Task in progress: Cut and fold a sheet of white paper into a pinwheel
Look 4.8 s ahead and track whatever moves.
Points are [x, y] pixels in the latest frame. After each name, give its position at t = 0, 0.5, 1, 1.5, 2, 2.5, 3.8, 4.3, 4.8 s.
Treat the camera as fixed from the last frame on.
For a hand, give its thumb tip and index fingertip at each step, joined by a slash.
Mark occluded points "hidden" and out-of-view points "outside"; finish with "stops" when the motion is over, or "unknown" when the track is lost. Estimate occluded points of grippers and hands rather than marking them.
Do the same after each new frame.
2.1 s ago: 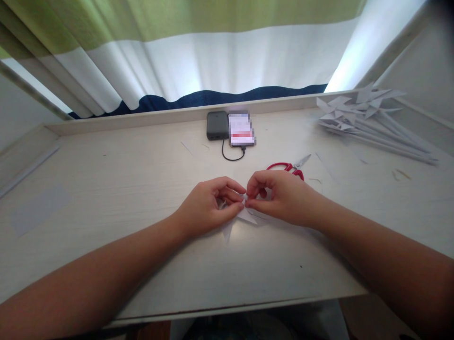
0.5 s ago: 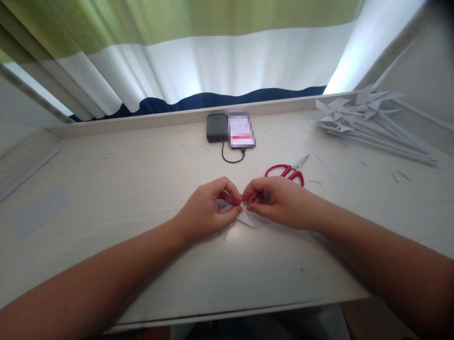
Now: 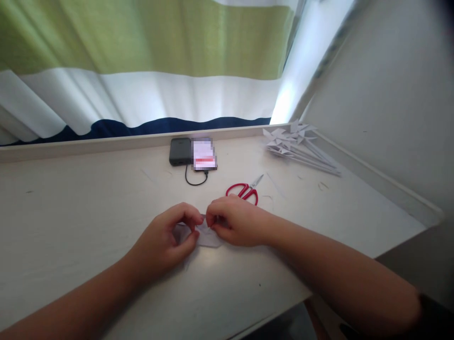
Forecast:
white paper pinwheel: [201, 234] [202, 236] [199, 231] [203, 233] [203, 237] [206, 238] [207, 244] stops
left hand: [194, 233]/[200, 225] [200, 233]/[201, 217] [180, 225]/[198, 216] [194, 235]/[202, 228] [201, 238]/[201, 236] [201, 240]/[201, 239] [204, 252]/[206, 242] [213, 255]/[208, 246] [213, 249]/[205, 244]
right hand: [217, 226]/[212, 229] [213, 227]/[211, 223] [217, 223]/[213, 221] [218, 226]/[210, 228] [215, 226]/[213, 225] [213, 220]/[208, 218] [216, 223]/[210, 225] [218, 226]/[207, 229] [214, 229]/[210, 232]

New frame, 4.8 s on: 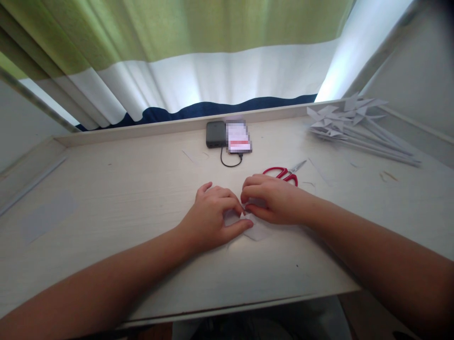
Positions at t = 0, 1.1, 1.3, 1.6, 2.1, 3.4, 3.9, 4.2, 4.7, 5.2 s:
white paper pinwheel: [245, 219] [242, 218] [242, 219] [242, 222] [241, 223] [241, 226] [242, 224] [242, 224] [241, 225] [243, 229]
left hand: [250, 223]/[242, 219] [236, 207]/[242, 202] [237, 208]/[241, 202] [239, 209]/[241, 206] [239, 210]/[240, 209] [239, 211]/[243, 212] [238, 211]/[243, 208] [239, 211]/[245, 207] [241, 212]/[242, 207] [241, 217]/[239, 212]
right hand: [250, 207]/[246, 209] [250, 206]/[245, 205] [248, 205]/[246, 205] [247, 206]/[246, 208] [247, 208]/[247, 212] [256, 220]/[254, 226] [254, 213]/[255, 215] [252, 213]/[254, 215] [250, 213]/[250, 210] [250, 219]/[251, 218]

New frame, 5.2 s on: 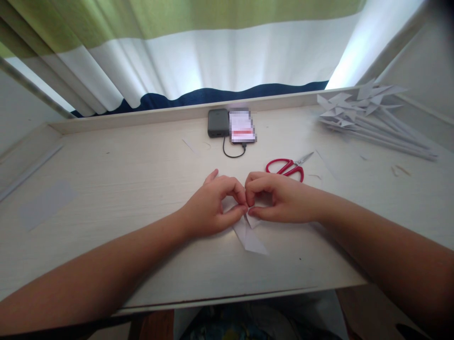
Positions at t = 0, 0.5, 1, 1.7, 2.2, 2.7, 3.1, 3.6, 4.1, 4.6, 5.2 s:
white paper pinwheel: [245, 221] [244, 219] [244, 212] [248, 201] [248, 201] [245, 194] [242, 189] stops
wooden toothpick: [402, 170] [402, 170] [402, 170] [413, 173] [419, 175] [282, 188] [246, 178] [245, 178] [244, 179] [242, 182] [241, 183]
left hand: [244, 209]/[242, 204] [239, 205]/[245, 205] [237, 212]/[241, 209] [239, 206]/[239, 206] [242, 206]/[241, 204] [242, 192]/[242, 190] [242, 187]/[243, 184] [242, 187]/[244, 187] [242, 188]/[243, 186] [239, 187]/[243, 185] [243, 190]/[243, 187]
right hand: [253, 211]/[254, 210] [254, 210]/[253, 213] [257, 203]/[251, 207] [368, 146]/[370, 140] [388, 160]/[393, 153] [280, 176]/[280, 175] [256, 183]/[257, 183] [253, 184]/[254, 183] [253, 186]/[254, 185] [255, 191]/[254, 191] [253, 191]/[251, 191]

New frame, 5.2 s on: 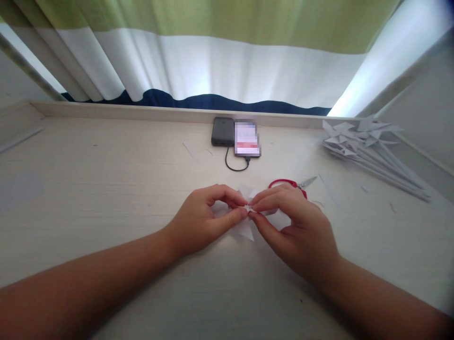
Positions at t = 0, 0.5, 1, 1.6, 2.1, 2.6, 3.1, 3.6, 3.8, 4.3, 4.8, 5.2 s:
white paper pinwheel: [248, 212] [249, 209] [247, 214] [238, 211] [239, 224] [244, 221] [246, 219] [243, 226] [242, 228] [249, 223] [249, 225] [248, 227]
wooden toothpick: [250, 210] [248, 210] [248, 210] [247, 219] [247, 225] [253, 215] [253, 211] [248, 221] [246, 222] [254, 213] [254, 216] [253, 217]
left hand: [247, 213]/[246, 208] [241, 206]/[245, 212] [245, 213]/[248, 210] [228, 191]/[233, 182] [232, 207]/[240, 206] [237, 207]/[244, 210] [239, 213]/[246, 214] [232, 211]/[246, 195] [234, 209]/[241, 212] [239, 212]/[247, 213] [240, 214]/[248, 215] [240, 214]/[249, 216]
right hand: [257, 215]/[256, 217] [262, 211]/[258, 214] [260, 216]/[256, 218] [263, 221]/[256, 224] [261, 225]/[253, 229] [269, 219]/[264, 222] [269, 216]/[267, 220] [264, 224]/[259, 227] [263, 224]/[257, 227] [269, 216]/[266, 219] [269, 220]/[264, 224] [269, 223]/[264, 228]

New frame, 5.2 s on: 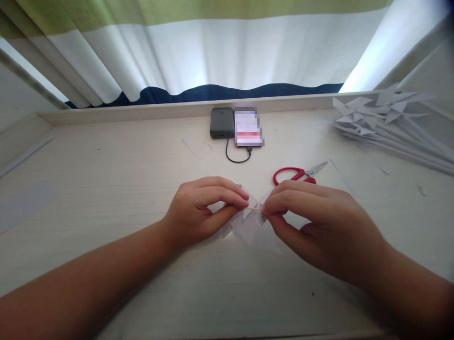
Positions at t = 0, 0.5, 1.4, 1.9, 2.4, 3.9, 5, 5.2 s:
white paper pinwheel: [250, 219] [251, 220] [250, 218] [248, 218] [243, 206] [246, 212] stops
left hand: [242, 207]/[250, 208] [242, 207]/[250, 209] [240, 223]/[247, 218] [242, 219]/[246, 214] [229, 232]/[228, 203] [234, 199]/[245, 203] stops
right hand: [273, 214]/[267, 220] [275, 216]/[267, 223] [270, 215]/[264, 218] [266, 215]/[259, 218] [268, 212]/[249, 199] [265, 222]/[261, 220] [263, 222]/[266, 217] [264, 225]/[265, 221]

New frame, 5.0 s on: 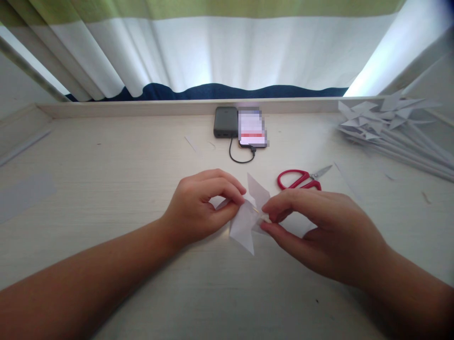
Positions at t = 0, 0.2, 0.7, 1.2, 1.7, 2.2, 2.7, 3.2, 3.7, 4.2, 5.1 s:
white paper pinwheel: [250, 213] [250, 215] [252, 218] [252, 219] [253, 220] [256, 220] [257, 223] [257, 228] [255, 227] [256, 229] [257, 215]
wooden toothpick: [258, 211] [258, 213] [258, 215] [258, 215] [258, 216] [259, 215] [260, 220] [261, 222] [262, 222] [262, 223] [261, 214]
left hand: [241, 201]/[245, 206] [239, 201]/[247, 206] [241, 204]/[248, 210] [246, 211]/[248, 213] [245, 211]/[249, 215] [248, 214]/[253, 213] [250, 220]/[258, 222] [250, 226]/[256, 223] [250, 232]/[237, 227] [248, 233]/[239, 231] [245, 221]/[254, 216]

